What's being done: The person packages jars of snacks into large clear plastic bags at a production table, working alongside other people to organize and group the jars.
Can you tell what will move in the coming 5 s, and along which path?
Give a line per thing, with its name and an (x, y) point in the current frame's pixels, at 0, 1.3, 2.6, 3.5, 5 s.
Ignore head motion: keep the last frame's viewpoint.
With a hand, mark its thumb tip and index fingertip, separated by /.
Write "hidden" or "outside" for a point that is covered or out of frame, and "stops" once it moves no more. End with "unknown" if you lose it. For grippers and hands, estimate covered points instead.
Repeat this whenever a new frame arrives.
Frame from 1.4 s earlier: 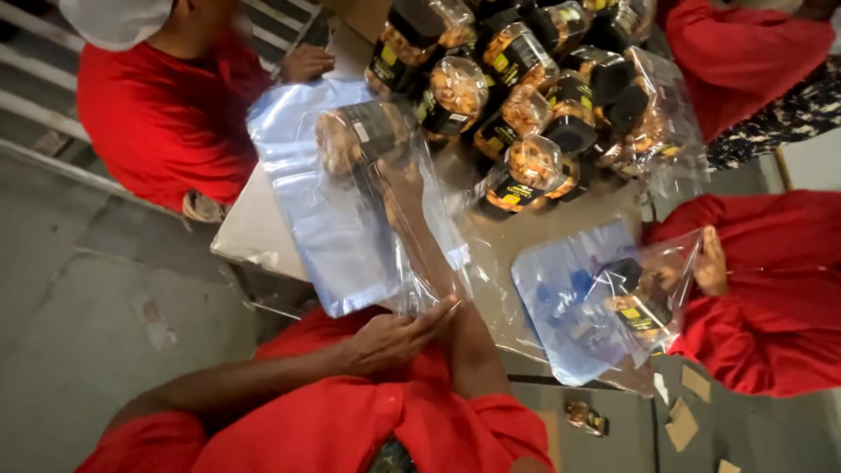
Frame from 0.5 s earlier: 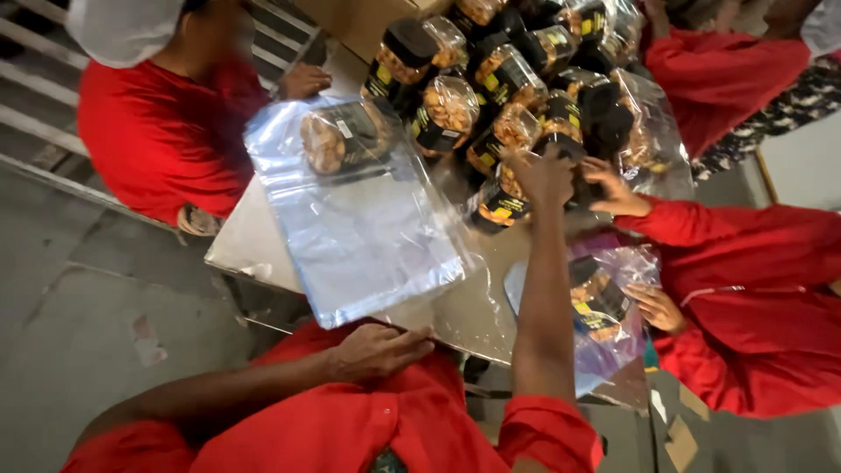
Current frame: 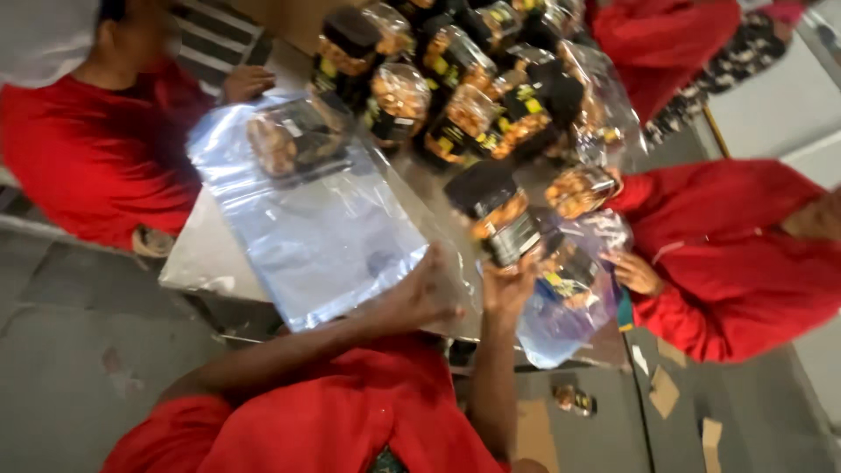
black-lidded snack jar: (495, 214) (498, 265) (479, 285) (485, 277) (495, 272)
left hand: (456, 309)/(437, 245) (491, 298)/(472, 233) (455, 313)/(487, 246) (468, 314)/(485, 232) (479, 307)/(483, 236)
right hand: (533, 264)/(532, 236) (470, 272)/(511, 238) (477, 323)/(472, 258) (490, 318)/(489, 245) (472, 299)/(505, 248)

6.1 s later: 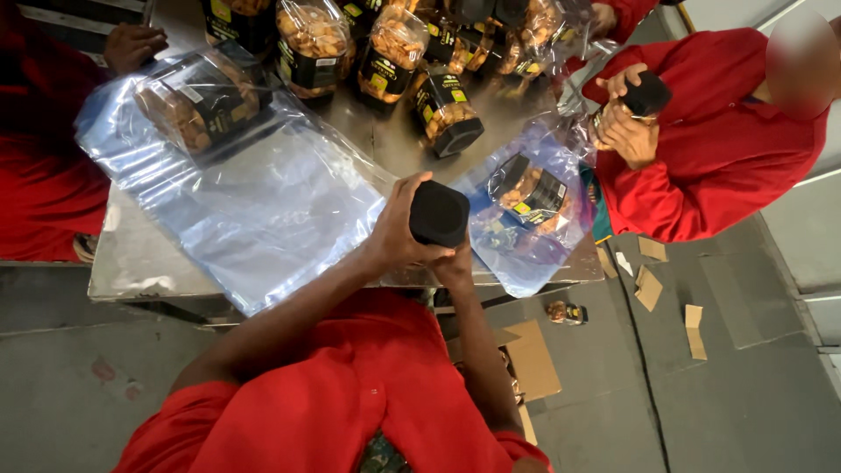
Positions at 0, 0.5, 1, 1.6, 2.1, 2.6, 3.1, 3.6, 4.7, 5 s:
large clear plastic bag: (263, 158) (263, 158) (263, 158) (263, 158) (263, 158) (270, 184) (266, 177) (260, 164) (232, 159) (249, 158)
black-lidded snack jar: (436, 219) (432, 216) (423, 224) (421, 230) (425, 237) (436, 278) (377, 292) (338, 212) (227, 135) (227, 135)
left hand: (449, 251)/(425, 171) (435, 254)/(420, 167) (394, 268)/(396, 206) (332, 282)/(327, 257) (330, 281)/(334, 271) (332, 257)/(344, 257) (318, 265)/(321, 237) (324, 283)/(351, 242) (341, 309)/(364, 273) (354, 313)/(374, 287)
right hand: (418, 241)/(440, 207) (416, 248)/(442, 206) (416, 271)/(448, 210) (407, 268)/(430, 225) (407, 265)/(436, 230) (458, 295)/(450, 263) (393, 294)/(386, 251) (365, 209)/(352, 202) (431, 174)/(441, 156) (440, 133)/(476, 105)

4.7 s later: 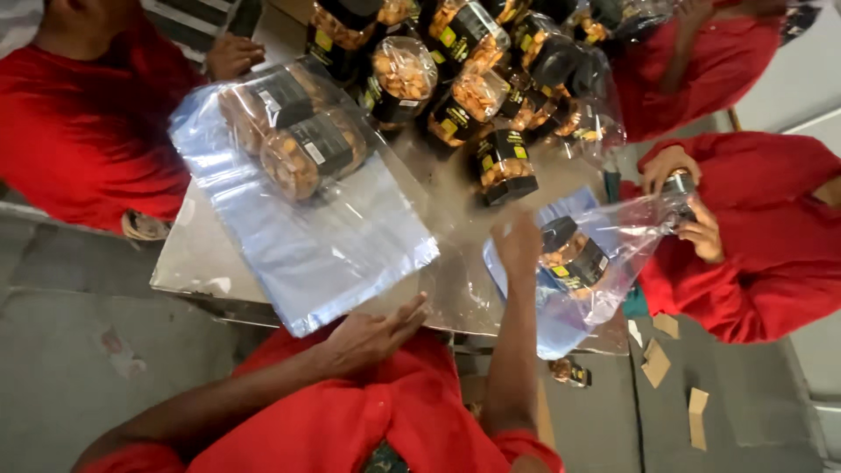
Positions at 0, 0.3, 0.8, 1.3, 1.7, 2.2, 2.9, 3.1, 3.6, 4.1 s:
black-lidded snack jar: (505, 166) (514, 168) (502, 241) (487, 256) (488, 264) (487, 276) (484, 293) (493, 291) (488, 290) (496, 279)
left hand: (389, 342)/(419, 312) (398, 347)/(422, 325) (414, 327)/(436, 315) (483, 314)/(471, 229) (488, 307)/(495, 238) (488, 317)/(480, 245) (476, 336)/(498, 265) (489, 328)/(497, 263) (474, 329)/(500, 253) (506, 308)/(487, 242)
right hand: (489, 223)/(501, 208) (504, 186)/(543, 166) (526, 214)/(534, 218) (522, 224)/(526, 272) (516, 298)/(541, 236) (474, 298)/(499, 256) (475, 332)/(484, 278) (476, 316)/(497, 273) (485, 337)/(490, 270) (465, 285)/(515, 249)

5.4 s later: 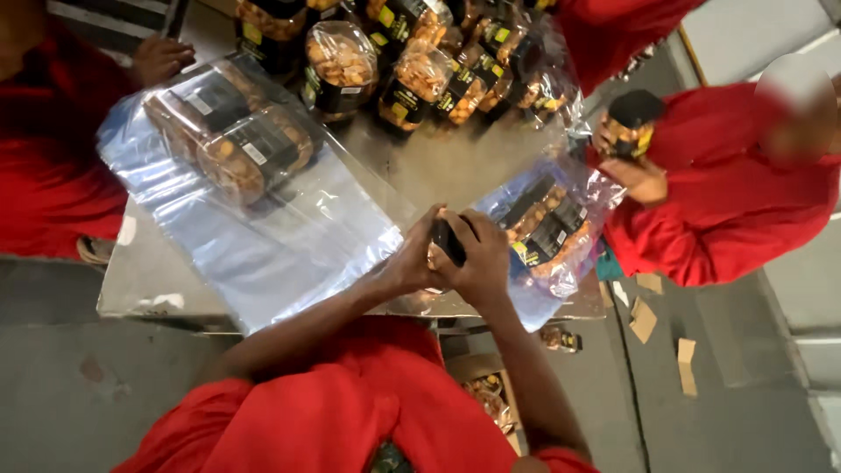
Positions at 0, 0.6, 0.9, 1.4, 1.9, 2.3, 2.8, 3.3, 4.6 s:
large clear plastic bag: (276, 171) (276, 171) (276, 171) (276, 171) (276, 171) (276, 171) (276, 171) (276, 171) (306, 178)
black-lidded snack jar: (451, 247) (453, 248) (455, 248) (462, 245) (460, 245) (464, 241) (467, 239) (467, 240) (456, 260)
left hand: (453, 278)/(442, 203) (453, 281)/(451, 215) (454, 280)/(447, 216) (457, 288)/(454, 211) (453, 279)/(464, 194) (456, 284)/(459, 193) (466, 270)/(459, 207) (461, 270)/(455, 209) (359, 261)/(359, 252)
right hand: (432, 249)/(447, 211) (434, 276)/(437, 229) (432, 273)/(440, 226) (535, 245)/(509, 201) (444, 282)/(497, 219) (447, 264)/(477, 216) (445, 262)/(474, 211) (445, 263)/(476, 213) (466, 282)/(458, 249)

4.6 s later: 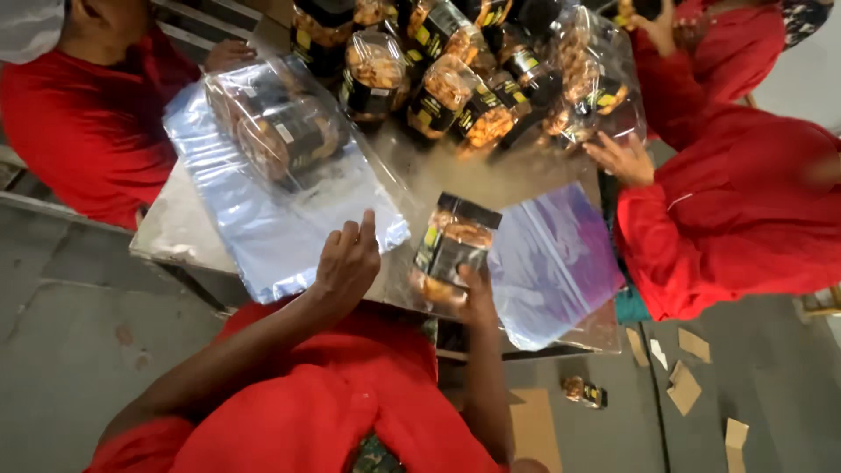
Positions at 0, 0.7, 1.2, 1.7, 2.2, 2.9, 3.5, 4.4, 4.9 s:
large clear plastic bag: (309, 158) (295, 159) (290, 158) (278, 169) (265, 154) (269, 127) (473, 136) (533, 37) (533, 37)
black-lidded snack jar: (256, 99) (256, 99) (256, 99) (256, 99) (256, 99) (228, 85) (398, 104) hidden hidden
black-lidded snack jar: (293, 137) (293, 137) (293, 137) (293, 137) (293, 137) (264, 119) (455, 135) hidden hidden
black-lidded snack jar: (455, 252) (389, 263) (354, 220) (320, 206) (298, 176) (301, 148) (516, 158) hidden hidden
black-lidded snack jar: (442, 97) (442, 97) (442, 97) (442, 97) (442, 97) (442, 97) (442, 97) (442, 97) (424, 154)
left hand: (361, 246)/(361, 238) (349, 256)/(366, 203) (329, 267)/(347, 221) (342, 264)/(364, 224) (328, 268)/(332, 213) (304, 203)/(314, 191) (324, 223)/(320, 187) (321, 238)/(316, 206) (315, 235)/(311, 207)
right hand: (462, 271)/(459, 243) (400, 257)/(389, 234) (373, 220)/(363, 202) (339, 211)/(357, 190) (332, 287)/(319, 256) (310, 173)/(303, 133) (464, 187)/(484, 156) (477, 63)/(490, 52) (421, 198)/(468, 162)

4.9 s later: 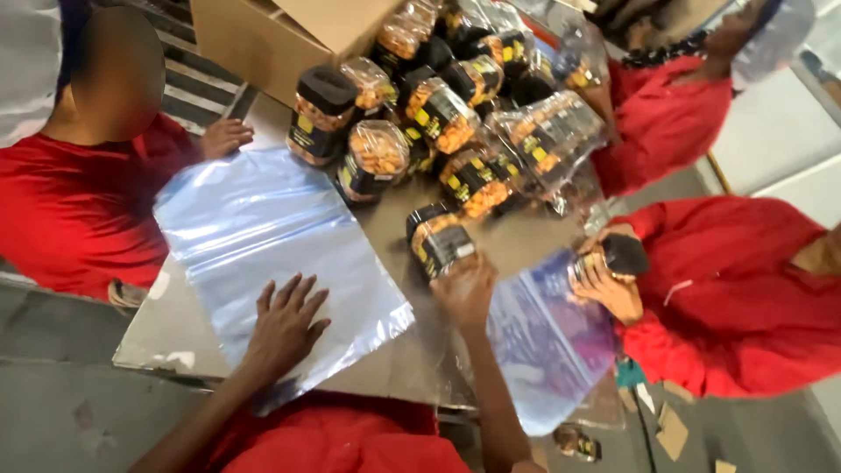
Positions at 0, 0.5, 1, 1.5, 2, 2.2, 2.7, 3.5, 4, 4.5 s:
black-lidded snack jar: (443, 244) (452, 305) (454, 311) (461, 322) (458, 316) (456, 333) (462, 322) (469, 317) (466, 308) (460, 307)
left hand: (327, 321)/(323, 291) (414, 333)/(395, 276) (439, 352)/(448, 276) (467, 348)/(449, 293) (463, 355)/(457, 284) (450, 362)/(458, 291) (458, 358)/(454, 283) (466, 348)/(454, 281) (461, 343)/(451, 274) (461, 343)/(446, 273)
right hand: (436, 280)/(486, 245) (422, 345)/(482, 335) (489, 351)/(512, 313) (432, 328)/(474, 296) (435, 331)/(472, 290) (454, 372)/(458, 299) (448, 365)/(459, 301) (454, 346)/(472, 291) (455, 338)/(472, 286) (444, 329)/(463, 280)

